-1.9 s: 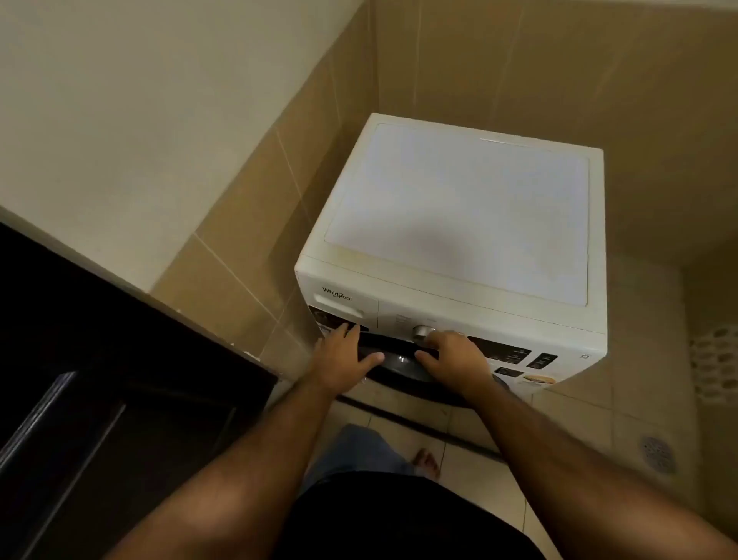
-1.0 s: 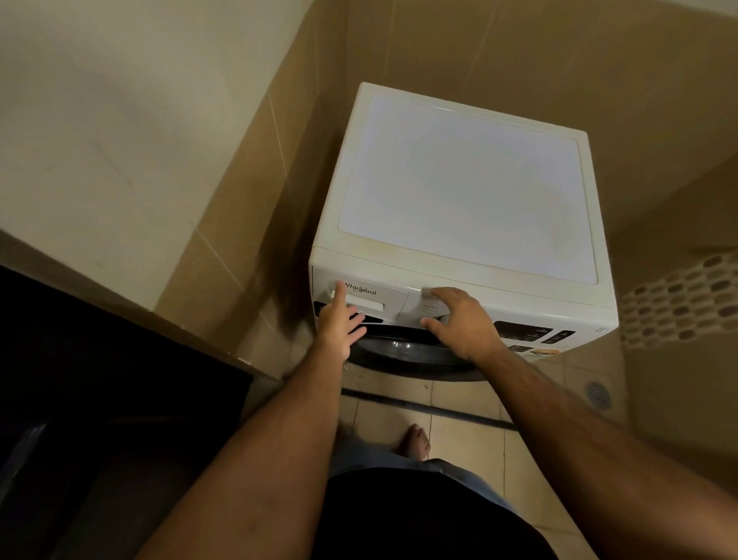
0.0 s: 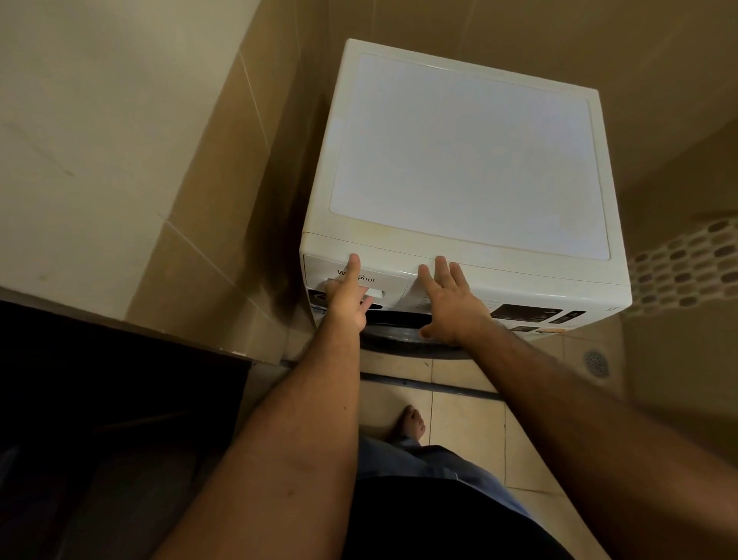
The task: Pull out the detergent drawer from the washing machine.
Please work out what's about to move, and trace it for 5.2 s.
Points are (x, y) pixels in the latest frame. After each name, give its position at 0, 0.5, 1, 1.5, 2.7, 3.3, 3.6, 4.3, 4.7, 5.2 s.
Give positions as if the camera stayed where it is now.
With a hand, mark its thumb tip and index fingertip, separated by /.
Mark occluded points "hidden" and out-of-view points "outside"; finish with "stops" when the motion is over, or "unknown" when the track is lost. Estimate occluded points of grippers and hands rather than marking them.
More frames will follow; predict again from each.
white plastic detergent drawer: (360, 281) (357, 281) (358, 289) (353, 303) (351, 315) (347, 314) (347, 315) (347, 315) (347, 320) (348, 346)
left hand: (360, 259)/(349, 272) (359, 257)/(347, 273) (364, 283)/(350, 290) (359, 312)/(347, 315) (348, 339)/(334, 349) (349, 345)/(335, 343) (350, 347)/(338, 346) (351, 349)/(341, 352) (348, 361)/(339, 367) (347, 414)/(343, 404)
right hand: (422, 330)/(425, 260) (427, 332)/(426, 261) (425, 333)/(427, 260) (424, 333)/(427, 261) (381, 315)/(387, 284) (378, 312)/(381, 277) (383, 319)/(381, 275) (382, 317)/(380, 276) (383, 334)/(390, 280) (374, 373)/(375, 349)

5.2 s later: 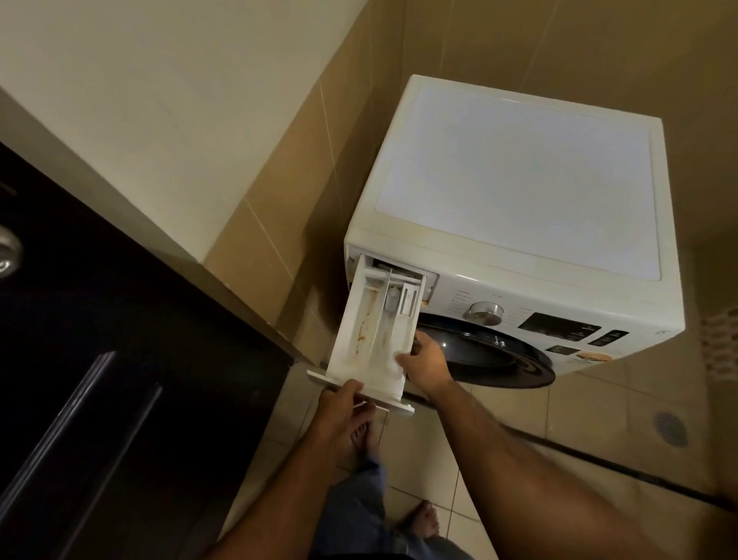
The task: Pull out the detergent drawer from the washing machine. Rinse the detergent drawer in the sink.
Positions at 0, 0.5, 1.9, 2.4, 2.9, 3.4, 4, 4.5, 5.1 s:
white plastic detergent drawer: (376, 331) (404, 369) outside outside outside outside outside outside outside
left hand: (364, 388)/(363, 382) (381, 434)/(380, 419) outside outside outside outside outside outside outside
right hand: (396, 359)/(400, 339) (427, 404)/(433, 374) outside outside outside outside outside outside outside

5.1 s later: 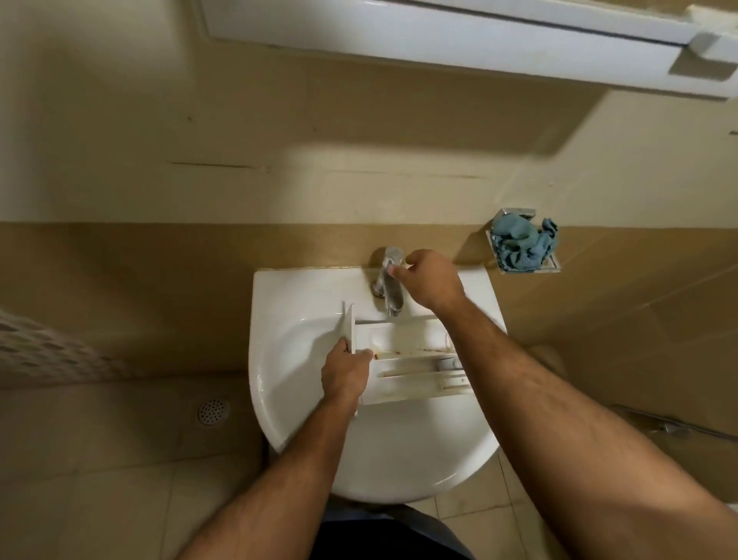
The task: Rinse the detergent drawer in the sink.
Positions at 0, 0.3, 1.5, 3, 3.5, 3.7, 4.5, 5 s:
white plastic detergent drawer: (406, 363) (407, 351) (413, 348) (418, 343) (418, 347) (414, 345) (427, 343) (420, 353)
left hand: (366, 351)/(362, 346) (369, 343)/(366, 340) (373, 340)/(368, 340) (372, 342)/(373, 333) (369, 346)/(368, 339) (364, 347)/(362, 338) (378, 357)/(382, 335) (367, 357)/(366, 350)
right hand: (391, 264)/(402, 274) (391, 265)/(397, 263) (399, 258)/(402, 257) (395, 333)/(406, 329) (393, 343)/(402, 352) (402, 327)/(419, 334) (391, 341)/(388, 342) (398, 346)/(389, 327)

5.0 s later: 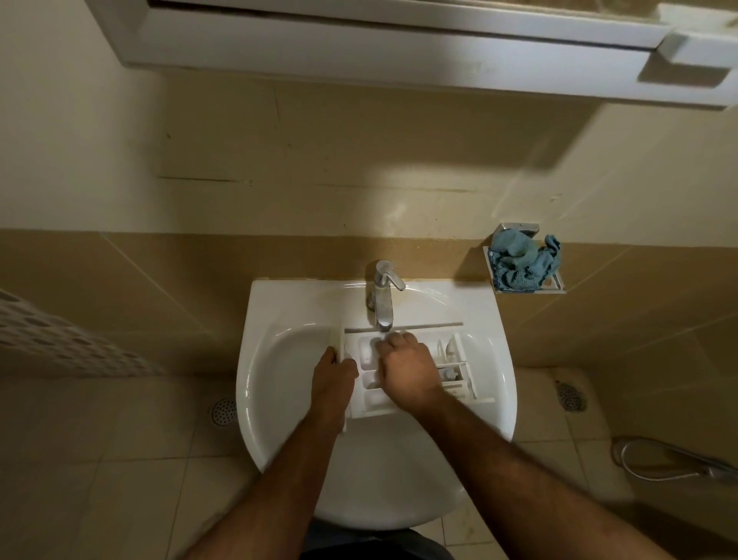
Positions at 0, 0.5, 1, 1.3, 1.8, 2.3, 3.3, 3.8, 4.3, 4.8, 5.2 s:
white plastic detergent drawer: (408, 372) (379, 369) (358, 375) (352, 375) (374, 378) (414, 365) (362, 376) (387, 387) (387, 398) (388, 389) (393, 393)
left hand: (351, 374)/(352, 365) (327, 371)/(328, 362) (304, 382)/(299, 366) (297, 378)/(279, 354) (327, 389)/(327, 366) (356, 369)/(363, 362) (329, 407)/(310, 391) (296, 381)/(309, 404) (347, 367)/(354, 380) (357, 381)/(357, 370) (371, 401)/(374, 386)
right hand: (385, 364)/(379, 342) (368, 364)/(371, 338) (403, 350)/(416, 350) (409, 354)/(399, 355) (441, 349)/(432, 347) (485, 348)/(479, 354) (402, 379)/(410, 386) (414, 386)/(412, 380) (414, 381)/(408, 383) (410, 370)/(405, 369) (417, 362)/(417, 361)

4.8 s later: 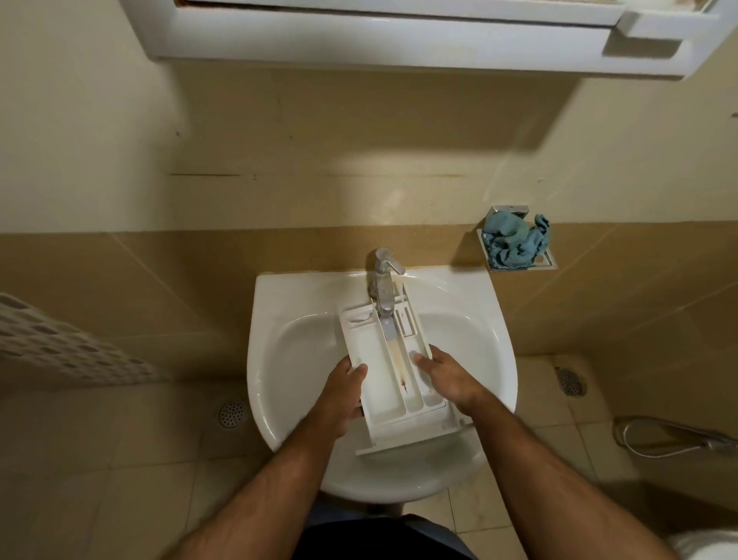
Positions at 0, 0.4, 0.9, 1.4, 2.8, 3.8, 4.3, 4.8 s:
white plastic detergent drawer: (393, 369) (398, 373) (382, 369) (384, 354) (370, 361) (374, 350) (375, 345) (389, 341)
left hand: (364, 363)/(363, 354) (377, 382)/(380, 369) (368, 383)/(371, 370) (373, 374)/(370, 360) (378, 346)/(356, 350) (399, 328)/(352, 331) (364, 361)/(362, 357) (376, 357)/(378, 350)
right hand: (414, 350)/(408, 350) (419, 343)/(420, 343) (415, 341)/(412, 348) (472, 335)/(470, 321) (418, 392)/(414, 389) (408, 410)/(400, 409) (452, 360)/(441, 367) (469, 346)/(457, 344)

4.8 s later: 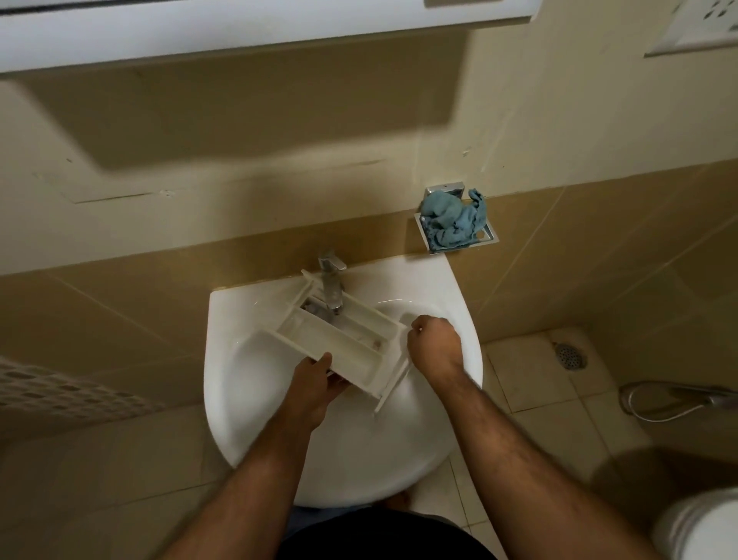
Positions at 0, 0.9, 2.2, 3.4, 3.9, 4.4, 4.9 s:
white plastic detergent drawer: (343, 339) (338, 350) (330, 352) (335, 341) (334, 330) (334, 331) (349, 342)
left hand: (329, 357)/(335, 350) (330, 373)/(335, 361) (342, 329)/(310, 340) (326, 367)/(334, 362) (332, 356)/(339, 347) (320, 357)/(331, 345) (330, 358)/(343, 354)
right hand: (423, 333)/(414, 333) (423, 340)/(413, 343) (377, 401)/(378, 401) (413, 331)/(408, 317) (384, 325)/(371, 314) (338, 349)/(330, 332) (339, 343)/(325, 321)

